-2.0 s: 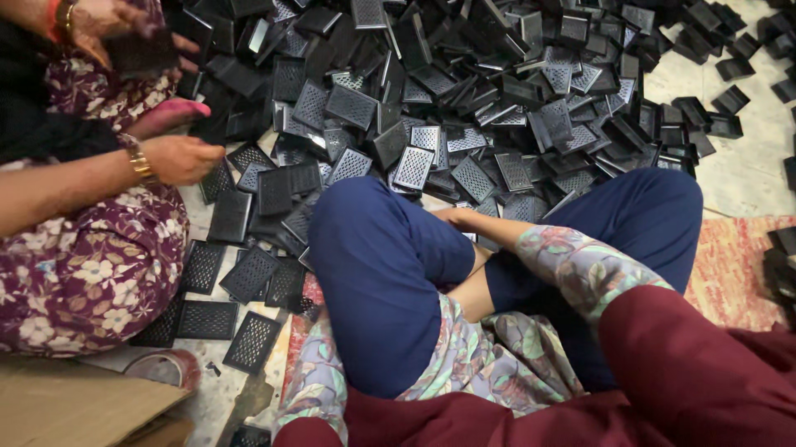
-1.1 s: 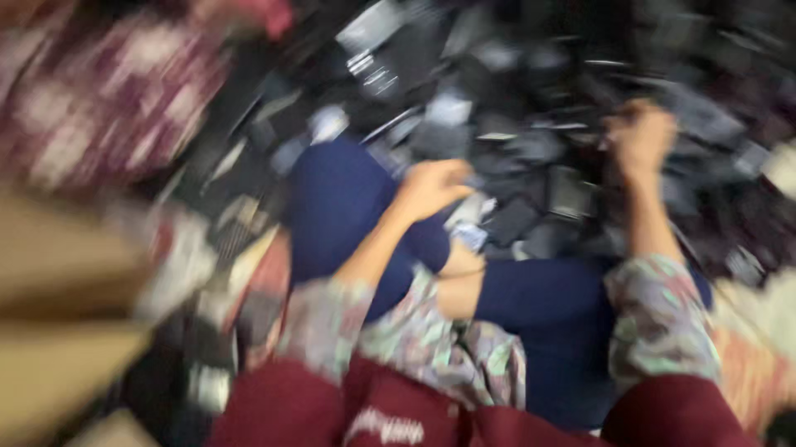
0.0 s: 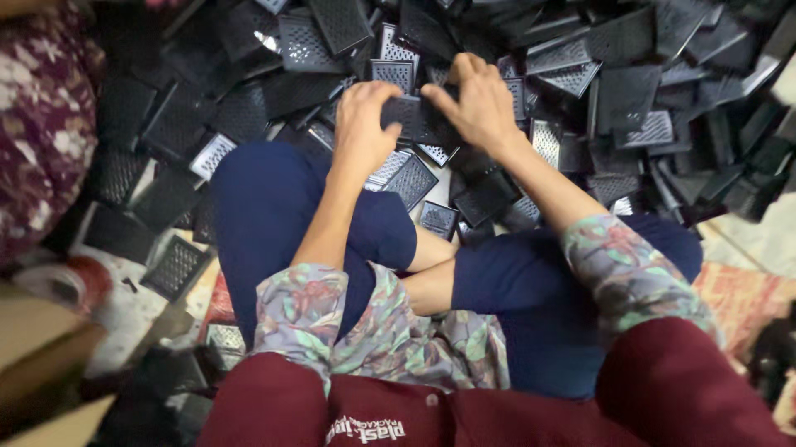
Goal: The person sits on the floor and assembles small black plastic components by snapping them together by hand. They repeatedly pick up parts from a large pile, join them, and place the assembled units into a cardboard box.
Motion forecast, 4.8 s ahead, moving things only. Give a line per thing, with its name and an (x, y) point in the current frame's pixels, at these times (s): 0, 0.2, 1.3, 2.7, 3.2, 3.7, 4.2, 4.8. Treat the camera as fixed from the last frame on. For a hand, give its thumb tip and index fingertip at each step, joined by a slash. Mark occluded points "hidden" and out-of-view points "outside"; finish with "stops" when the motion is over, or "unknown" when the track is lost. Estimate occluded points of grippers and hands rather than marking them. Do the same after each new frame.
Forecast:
black plastic case: (405, 118) (399, 122) (390, 165) (412, 133) (385, 129) (409, 133) (400, 340) (396, 331)
perforated black plastic lid: hidden hidden (487, 99) (455, 152) hidden hidden hidden hidden
left hand: (398, 125)/(399, 93) (390, 137)/(406, 92) (377, 168)/(377, 147) (359, 85)/(404, 63) (397, 105)/(370, 76) (362, 132)/(383, 110) (414, 310)/(418, 296) (439, 81)/(438, 72)
right hand: (431, 91)/(460, 79) (434, 103)/(455, 83) (500, 129)/(508, 100) (438, 190)/(454, 138) (409, 203)/(420, 144) (441, 164)/(446, 138) (518, 86)/(508, 75) (492, 79)/(496, 67)

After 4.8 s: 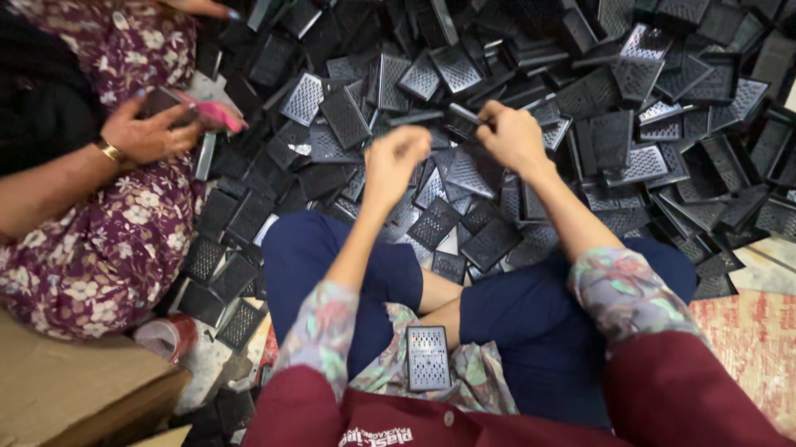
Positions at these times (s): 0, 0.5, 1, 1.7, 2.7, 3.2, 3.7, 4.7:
black plastic case: hidden outside (441, 118) (433, 157) (422, 168) (419, 172) stops
perforated black plastic lid: (468, 118) (467, 127) (475, 96) (439, 151) hidden hidden hidden hidden
left hand: (426, 141)/(427, 134) outside (426, 79)/(436, 69) (388, 94)/(431, 93) (378, 108)/(426, 117) (377, 108)/(425, 120) (372, 106)/(424, 117) (374, 107)/(425, 124)
right hand: (481, 132)/(484, 122) (466, 149)/(472, 108) (489, 92)/(490, 65) (448, 172)/(454, 129) (429, 176)/(431, 144) (427, 179)/(428, 147) (428, 177)/(429, 141) (424, 180)/(424, 147)

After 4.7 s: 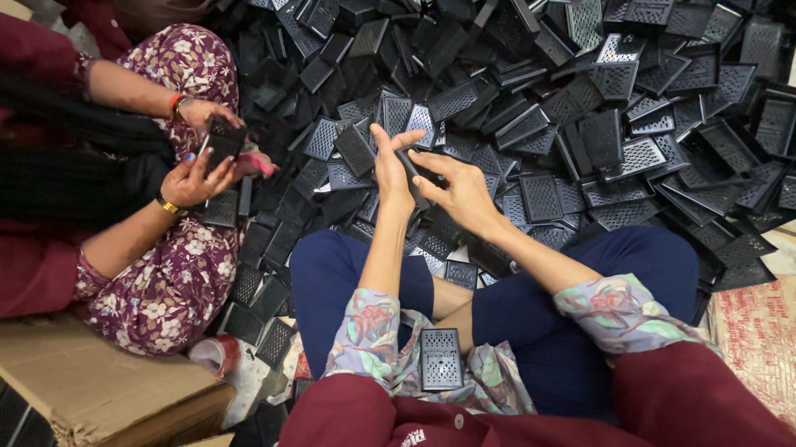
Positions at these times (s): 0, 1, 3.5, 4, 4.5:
black plastic case: (412, 178) (404, 183) (426, 318) stops
left hand: (372, 128)/(420, 138) (381, 172)/(389, 171) (394, 195)/(420, 185) (389, 196)/(412, 195) unknown
right hand: (417, 182)/(415, 153) (419, 186)/(418, 159) (416, 202)/(423, 190) (405, 220)/(410, 206) (409, 232)/(410, 204)

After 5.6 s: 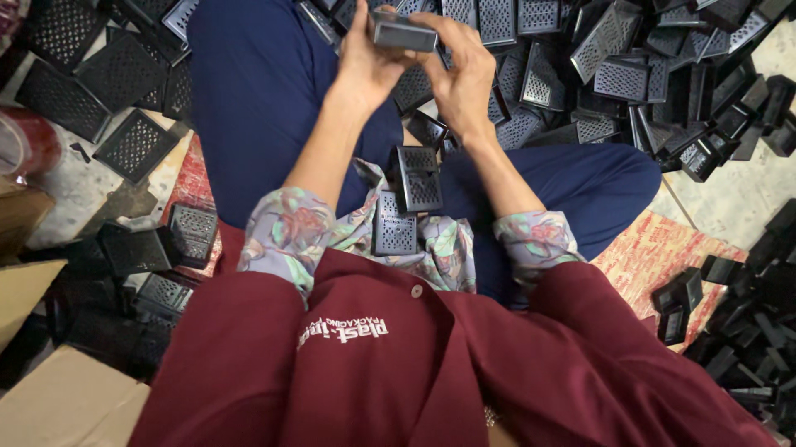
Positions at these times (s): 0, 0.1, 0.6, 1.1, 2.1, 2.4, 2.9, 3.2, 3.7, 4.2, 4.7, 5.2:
black plastic case: (404, 34) (407, 30) (395, 196) (386, 208) stops
black plastic case: hidden hidden hidden hidden hidden hidden hidden outside (450, 2) (459, 19) (425, 18) (424, 63)
perforated black plastic lid: hidden hidden hidden hidden (417, 37) outside (503, 5) (450, 77) (472, 8) hidden hidden hidden
left hand: outside/(390, 4) outside/(380, 2) (418, 185)/(422, 189) (433, 118)/(437, 95) (418, 32)/(405, 17) outside outside outside outside (444, 4)/outside outside (411, 20)/(416, 25)
right hand: (415, 49)/(421, 18) (418, 51)/(428, 28) (459, 146)/(450, 155) (477, 26)/(486, 23) (419, 70)/(431, 19) (476, 22)/outside (499, 16)/outside (453, 58)/(437, 50) (473, 20)/outside (465, 17)/outside (427, 63)/(451, 10) (490, 30)/(479, 20)

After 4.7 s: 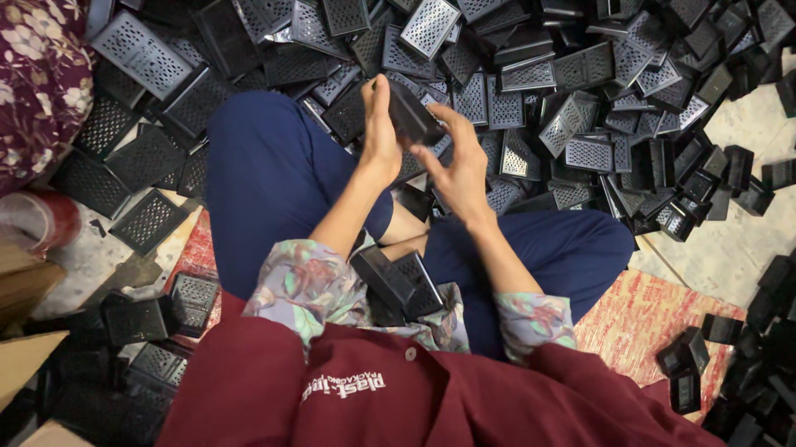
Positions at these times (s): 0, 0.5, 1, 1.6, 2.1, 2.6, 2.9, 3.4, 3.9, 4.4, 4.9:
black plastic case: (413, 114) (413, 150) (420, 279) (400, 244) stops
black plastic case: hidden hidden (543, 99) (387, 159) (390, 155) (383, 156) (379, 151) (376, 152) (375, 152) (378, 153) (390, 154)
perforated black plastic lid: hidden hidden hidden hidden hidden hidden (447, 103) (386, 156) (384, 153) (385, 156) (396, 150)
left hand: (378, 84)/(394, 84) (401, 114)/(406, 117) (441, 225)/(446, 216) (358, 117)/(391, 113) (355, 116)/(391, 114) (353, 117)/(388, 118) (347, 113)/(378, 114) (349, 112)/(376, 116) (348, 111)/(374, 116) (348, 115)/(375, 118) (374, 121)/(391, 117)
right hand: (416, 148)/(435, 106) (470, 121)/(461, 112) (520, 112)/(561, 70) (447, 107)/(476, 70) (442, 114)/(462, 93) (434, 111)/(455, 95) (437, 117)/(458, 98) (384, 183)/(386, 148) (388, 184)/(390, 150) (383, 183)/(387, 151) (388, 169)/(401, 133)

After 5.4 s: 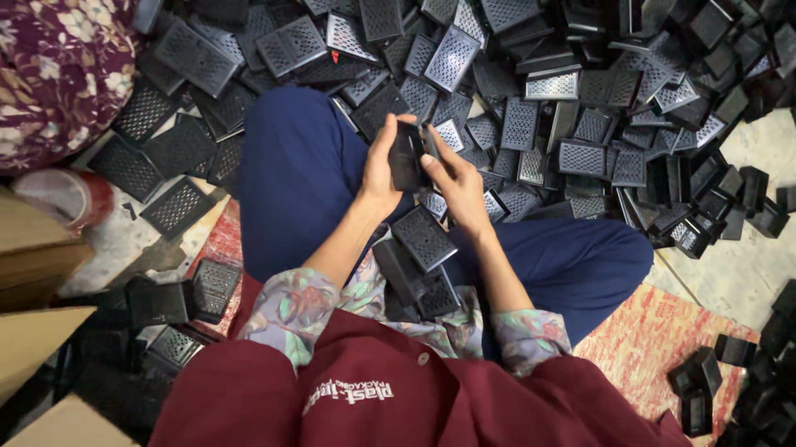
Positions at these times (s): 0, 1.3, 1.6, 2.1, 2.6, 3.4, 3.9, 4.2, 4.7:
black plastic case: (399, 269) (399, 269) (399, 269) (399, 269) (399, 269) (398, 301) (397, 329) (399, 329) (412, 280)
black plastic case: (424, 238) (424, 238) (424, 238) (424, 238) (424, 238) (426, 288) (427, 317) (421, 294) (470, 252)
black plastic case: (407, 156) (406, 157) (389, 153) (432, 147) (427, 161) (442, 247) hidden hidden hidden
left hand: (394, 124)/(413, 123) (383, 121)/(405, 120) (361, 114)/(386, 119) (387, 131)/(411, 136) (414, 193)/(423, 173) (408, 281)/(394, 258) (399, 306)/(396, 284) (364, 339)/(400, 307) (411, 303)/(416, 257)
right hand: (428, 159)/(434, 131) (426, 160)/(420, 122) (387, 194)/(399, 136) (449, 156)/(459, 138) (429, 188)/(434, 164) (445, 251)/(443, 224) (423, 325)/(430, 285) (417, 299)/(424, 247) (476, 243)/(458, 236)

